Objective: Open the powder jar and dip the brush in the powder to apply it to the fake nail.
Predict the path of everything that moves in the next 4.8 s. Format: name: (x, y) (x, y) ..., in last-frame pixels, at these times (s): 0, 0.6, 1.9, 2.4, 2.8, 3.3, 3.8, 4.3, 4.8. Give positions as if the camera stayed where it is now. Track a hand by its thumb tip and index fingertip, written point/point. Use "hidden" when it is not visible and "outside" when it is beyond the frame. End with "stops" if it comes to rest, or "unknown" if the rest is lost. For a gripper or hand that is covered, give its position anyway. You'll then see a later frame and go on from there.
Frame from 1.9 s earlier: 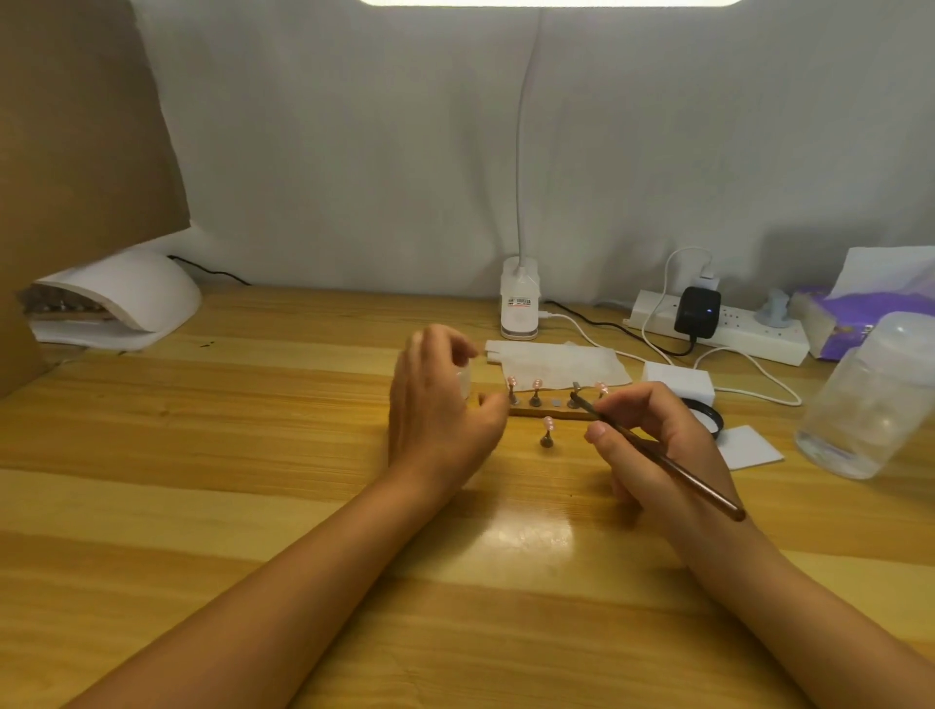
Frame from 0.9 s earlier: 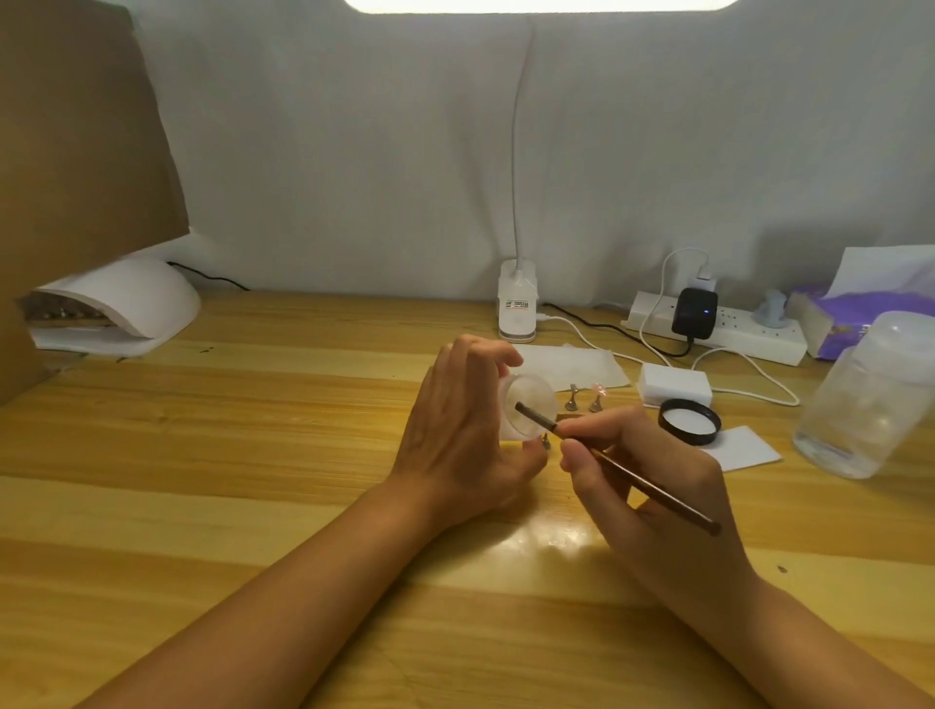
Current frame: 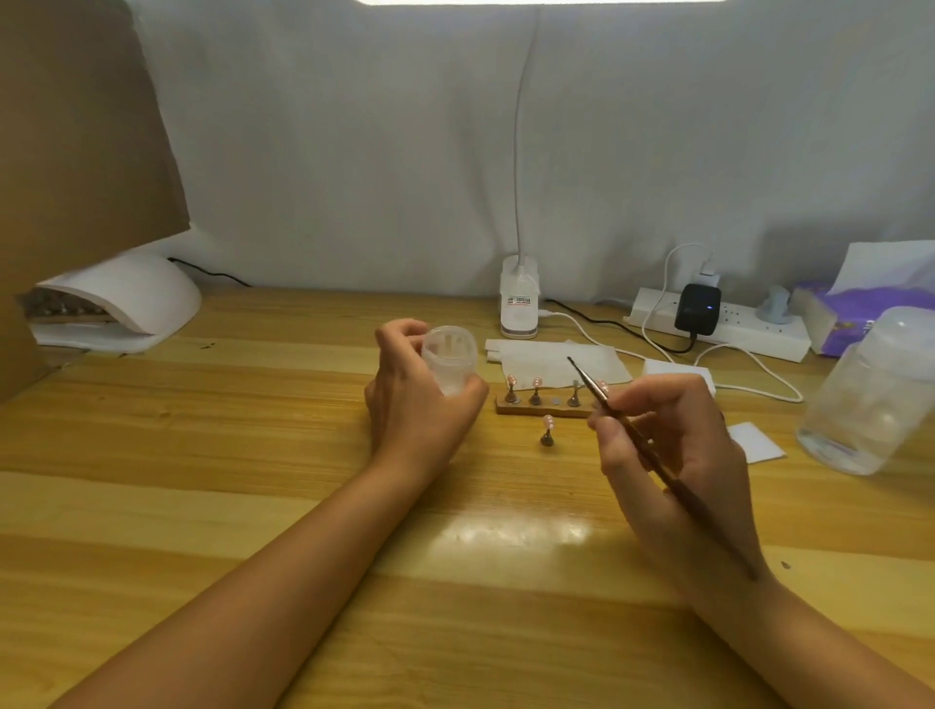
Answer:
rose-gold nail brush: (660, 468) (686, 450) (683, 458) (683, 462) (674, 462) (669, 462) (668, 463) (682, 462) (686, 469)
left hand: (482, 373)/(428, 326) (525, 395)/(503, 358) (560, 444)/(556, 435) stops
right hand: (592, 413)/(612, 402) (605, 413)/(611, 400) (585, 424)/(593, 428) (583, 442)/(590, 444) (579, 430)/(588, 436) (577, 429)/(589, 434) (575, 426)/(587, 431) (584, 425)/(594, 429) (586, 439)/(598, 440)

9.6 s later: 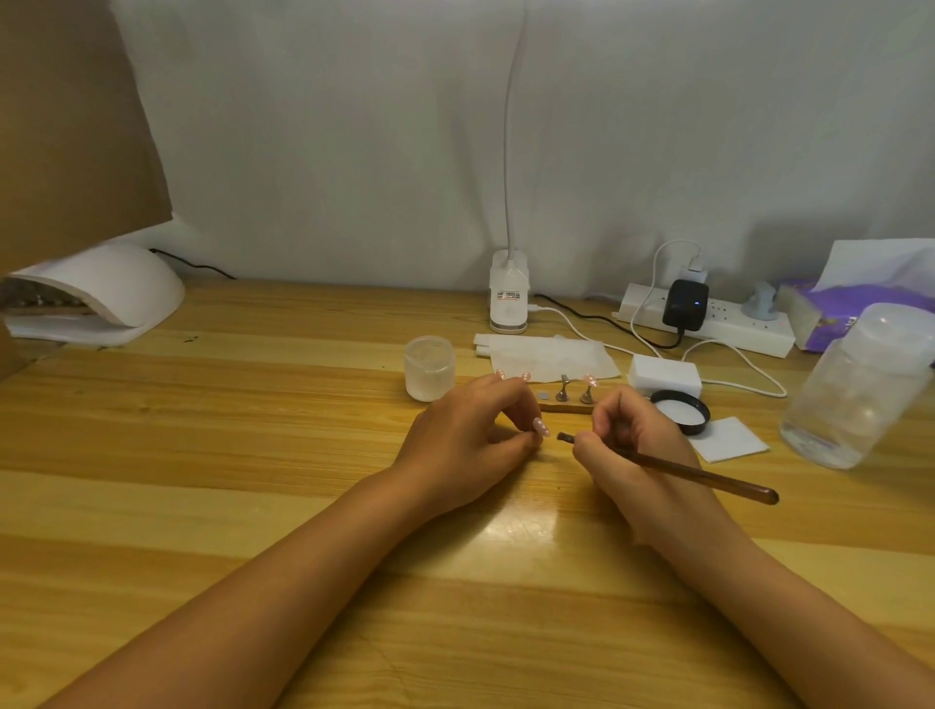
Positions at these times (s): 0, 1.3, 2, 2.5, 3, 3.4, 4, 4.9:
rose-gold nail brush: (668, 466) (616, 471) (636, 467) (634, 468) (634, 465) (632, 465) (627, 462) (614, 480)
wooden nail stand base: (554, 408) (554, 408) (554, 408) (545, 406) (560, 421) (568, 432) stops
pink fake nail on metal peg: (541, 428) (550, 430) (569, 425) (570, 428) (579, 417) (581, 420) (572, 422) (555, 401)
pink fake nail on metal peg: (526, 377) (526, 377) (526, 377) (527, 392) (551, 420) (562, 426) stops
left hand: (543, 436)/(541, 428) (551, 443)/(545, 418) (537, 423)/(515, 393) (517, 411)/(493, 368) (537, 435)/(542, 408) (546, 448)/(549, 420) (545, 444)/(547, 416) (553, 436)/(547, 407)
right hand: (571, 439)/(585, 439) (542, 447)/(560, 387) (566, 428)/(584, 390) (566, 428)/(584, 390) (572, 426)/(591, 388) (574, 427)/(592, 388) (569, 434)/(587, 385) (554, 443)/(570, 401)

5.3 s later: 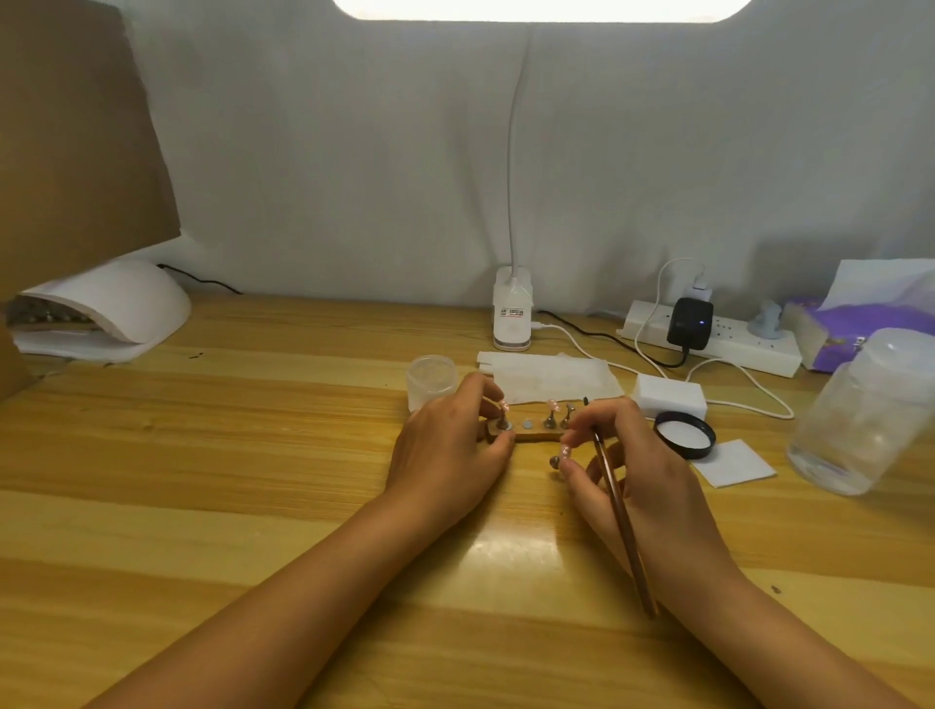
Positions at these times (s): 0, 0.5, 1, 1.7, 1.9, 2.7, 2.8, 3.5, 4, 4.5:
rose-gold nail brush: (618, 506) (616, 508) (618, 504) (668, 484) (680, 486) (667, 488) (659, 492) (685, 469) (674, 479) (675, 481)
wooden nail stand base: (544, 434) (551, 427) (562, 434) stops
pink fake nail on metal peg: (561, 458) (560, 464) (561, 457) (545, 450) (544, 449) (544, 453) (545, 453) (545, 454) (548, 456) (540, 453)
left hand: (519, 425)/(508, 396) (520, 429)/(498, 370) (561, 466)/(556, 449) (543, 457)/(545, 448) (541, 456)/(546, 449) (544, 463)/(547, 450) (543, 462)/(545, 448) (552, 463)/(550, 454) (550, 463)/(552, 456) (544, 464)/(543, 452)
right hand: (555, 463)/(569, 424) (557, 468)/(566, 432) (555, 466)/(567, 425) (574, 435)/(585, 431) (578, 439)/(587, 444) (565, 444)/(579, 450) (558, 453)/(573, 455) (583, 430)/(595, 450) (572, 448)/(591, 458) (580, 431)/(579, 432)

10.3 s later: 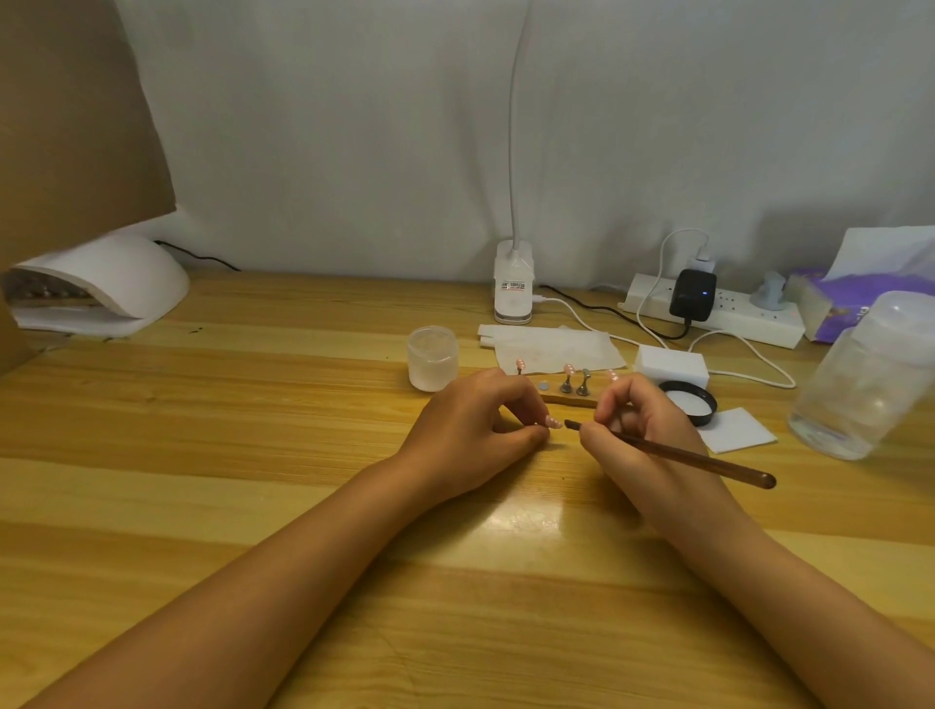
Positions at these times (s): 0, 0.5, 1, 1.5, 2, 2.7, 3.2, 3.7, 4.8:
rose-gold nail brush: (671, 453) (665, 454) (673, 451) (673, 450) (668, 453) (686, 449) (629, 453) (631, 459) (641, 450)
left hand: (550, 431)/(551, 422) (550, 431)/(548, 421) (550, 432)/(550, 419) (553, 430)/(554, 419) (550, 431)/(550, 422) (545, 425)/(550, 419) (561, 422)/(543, 385) (567, 437)/(551, 387) (523, 399)/(508, 358)
right hand: (574, 427)/(586, 417) (568, 426)/(581, 421) (571, 424)/(583, 424) (577, 425)/(589, 424) (573, 427)/(586, 426) (601, 374)/(594, 384) (556, 425)/(573, 374) (556, 428)/(575, 380) (563, 417)/(588, 380)

